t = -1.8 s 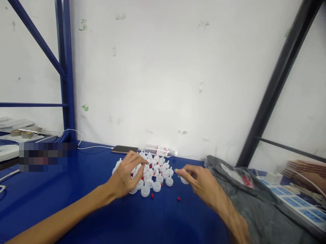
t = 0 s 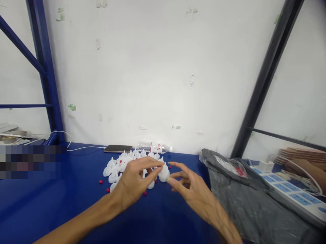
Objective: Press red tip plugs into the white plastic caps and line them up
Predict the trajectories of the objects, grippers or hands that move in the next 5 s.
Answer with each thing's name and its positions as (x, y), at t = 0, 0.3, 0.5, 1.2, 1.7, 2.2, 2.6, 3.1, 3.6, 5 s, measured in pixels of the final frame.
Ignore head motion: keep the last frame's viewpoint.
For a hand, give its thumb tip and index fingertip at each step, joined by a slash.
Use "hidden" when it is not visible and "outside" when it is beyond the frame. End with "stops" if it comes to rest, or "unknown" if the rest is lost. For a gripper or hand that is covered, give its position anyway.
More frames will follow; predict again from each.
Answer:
white plastic nozzle cap: (164, 174) (110, 186) (77, 193) (63, 192) stops
white plastic nozzle cap: hidden hidden (151, 184) (158, 192) (156, 188) (137, 202) (130, 212) (108, 200) (76, 200) (46, 202)
white plastic nozzle cap: hidden hidden hidden hidden hidden hidden hidden (134, 190) (133, 196) (134, 209)
red tip plug: hidden (108, 190) (108, 190) (108, 190) hidden hidden hidden hidden (75, 191) (45, 194)
red tip plug: hidden (145, 194) (145, 194) (145, 194) (145, 194) (145, 194) (145, 194) (145, 194) (145, 194) (138, 198)
right hand: (170, 179)/(169, 164) (162, 184)/(157, 174) (156, 191)/(150, 175) (159, 196)/(157, 187) (157, 191)/(155, 178) (139, 211)/(139, 191) (136, 219)/(134, 198) (142, 192)/(143, 183) (142, 199)/(134, 189) (137, 199)/(132, 200)

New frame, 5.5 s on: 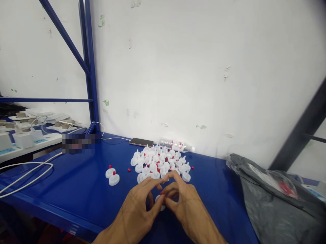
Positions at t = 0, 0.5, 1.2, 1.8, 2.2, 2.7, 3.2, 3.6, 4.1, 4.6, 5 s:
white plastic nozzle cap: (160, 203) (123, 183) (110, 173) stops
white plastic nozzle cap: hidden hidden hidden (169, 183) (169, 183) (158, 196) (158, 196) (144, 192) (118, 176) stops
white plastic nozzle cap: hidden hidden hidden hidden hidden hidden hidden hidden (165, 175) (166, 176) (167, 185)
red tip plug: (162, 195) (138, 182) (110, 167) stops
red tip plug: (129, 169) (129, 169) hidden hidden hidden (154, 184) (148, 183) (145, 183) (117, 170) stops
left hand: (162, 196)/(167, 185) (123, 176)/(126, 179) (140, 182)/(143, 172) (141, 179)/(146, 168) (129, 170)/(132, 174) (157, 182)/(158, 182) unknown
right hand: (166, 200)/(162, 182) (172, 194)/(167, 184) (171, 190)/(167, 187) (161, 185)/(163, 175) (165, 184)/(165, 177) (153, 199)/(158, 168) (152, 201)/(156, 169) (148, 201)/(154, 168) (166, 186)/(161, 172) (165, 185)/(161, 175) (158, 185)/(158, 179)

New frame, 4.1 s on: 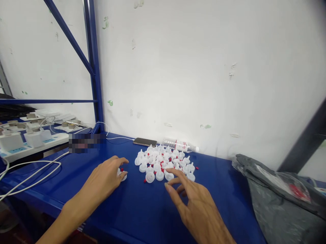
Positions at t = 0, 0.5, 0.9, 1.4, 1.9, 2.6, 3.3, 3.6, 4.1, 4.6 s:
white plastic nozzle cap: (169, 175) (170, 176) (171, 185) (173, 187) (169, 194) (125, 178) (118, 182) (116, 183) stops
red tip plug: hidden hidden hidden hidden (163, 187) (125, 170) (118, 174) (116, 176) stops
red tip plug: hidden hidden hidden (156, 183) (156, 183) (156, 183) (173, 184) (182, 185) (183, 182) (183, 180)
left hand: (126, 170)/(129, 164) (149, 178)/(152, 170) (156, 185)/(161, 173) (145, 180)/(148, 182) (164, 188)/(167, 187) (129, 171)/(129, 173) (134, 172)/(135, 173) (150, 183)/(158, 174) (159, 171)/(161, 169) (159, 176)/(162, 178)
right hand: (170, 186)/(166, 172) (170, 184)/(166, 175) (163, 184)/(162, 179) (168, 193)/(168, 181) (163, 200)/(162, 178) (140, 218)/(143, 205) (177, 191)/(174, 194) (182, 184)/(178, 187) (187, 182)/(183, 187) (185, 180)/(180, 179)

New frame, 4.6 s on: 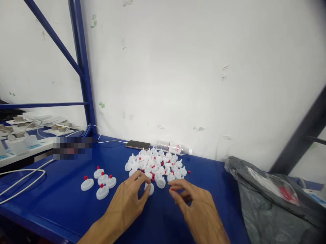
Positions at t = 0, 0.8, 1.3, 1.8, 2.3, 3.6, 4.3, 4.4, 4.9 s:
white plastic nozzle cap: (149, 188) (143, 196) (140, 204) (143, 215) (142, 218) (91, 193) stops
white plastic nozzle cap: hidden hidden (157, 186) (157, 186) (157, 186) (157, 186) (153, 212) (153, 212) (144, 213)
red tip plug: (172, 189) (165, 187) (148, 197) (149, 207) hidden (92, 185) stops
red tip plug: hidden hidden hidden hidden (135, 184) (135, 184) (138, 184) (138, 184) (145, 196)
left hand: (147, 186)/(149, 187) (142, 201)/(152, 192) (142, 207)/(150, 187) (137, 219)/(152, 191) (140, 206)/(144, 210) (131, 184)/(137, 181) (134, 184)/(137, 186) (137, 184)/(141, 184) (149, 194)/(151, 193)
right hand: (172, 191)/(167, 189) (165, 191)/(163, 190) (150, 201)/(145, 201) (152, 212)/(148, 192) (164, 209)/(162, 195) (160, 203)/(155, 197) (158, 215)/(150, 216) (158, 213)/(148, 215) (156, 212)/(148, 223)

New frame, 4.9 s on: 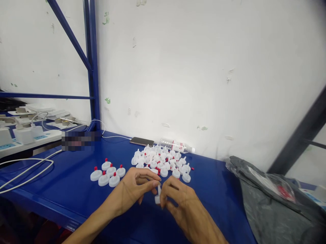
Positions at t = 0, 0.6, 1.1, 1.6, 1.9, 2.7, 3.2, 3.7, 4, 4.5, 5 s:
white plastic nozzle cap: (159, 197) (139, 189) (114, 175) (112, 172) stops
white plastic nozzle cap: (154, 173) (154, 173) (154, 173) (154, 173) (154, 173) (157, 185) (155, 185) (161, 187) (161, 190) (145, 178) (138, 181)
red tip plug: (159, 183) hidden hidden hidden (111, 164) stops
red tip plug: hidden hidden hidden hidden hidden hidden hidden (168, 180) (168, 182) (150, 171) (137, 169)
left hand: (162, 182)/(162, 183) (144, 180)/(145, 181) (115, 169)/(116, 172) (133, 164)/(135, 158) (147, 177)/(153, 173) (156, 191)/(156, 189) (154, 191)/(159, 182) (163, 195)/(165, 182) (165, 199)/(170, 174) (146, 182)/(153, 169) (141, 175)/(140, 175)
right hand: (167, 200)/(161, 208) (168, 193)/(164, 198) (172, 190)/(165, 194) (172, 190)/(165, 194) (171, 190)/(165, 194) (172, 197)/(161, 187) (174, 193)/(169, 199) (171, 181)/(169, 180) (168, 183)/(169, 177) (173, 178)/(176, 168) (177, 176)/(175, 175)

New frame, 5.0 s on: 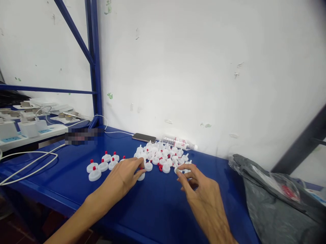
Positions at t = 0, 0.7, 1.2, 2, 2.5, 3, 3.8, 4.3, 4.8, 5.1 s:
white plastic nozzle cap: (141, 176) (123, 167) stops
white plastic nozzle cap: (179, 169) (180, 170) (166, 181) (180, 175) (170, 188) (171, 183) (118, 175) stops
white plastic nozzle cap: hidden hidden hidden hidden (142, 163) (142, 163) (142, 163) (142, 163) (147, 177) (156, 179)
red tip plug: (139, 164) (123, 161) stops
red tip plug: hidden hidden hidden hidden hidden (164, 176) (118, 167) stops
red tip plug: hidden hidden hidden hidden hidden hidden (151, 185) (151, 185) (157, 181) (161, 178)
left hand: (143, 170)/(142, 170) (147, 170)/(150, 158) (162, 176)/(163, 177) (158, 171)/(160, 172) (168, 178)/(168, 177) (165, 175)/(167, 173) (116, 169)/(121, 166) (141, 166)/(146, 159) (145, 174)/(149, 170) (154, 174)/(161, 176)
right hand: (179, 172)/(177, 171) (179, 172)/(176, 172) (164, 187)/(164, 172) (177, 175)/(177, 170) (163, 192)/(166, 169) (167, 186)/(168, 169) (164, 193)/(159, 178) (158, 195)/(150, 190) (163, 187)/(158, 189) (173, 177)/(166, 174)

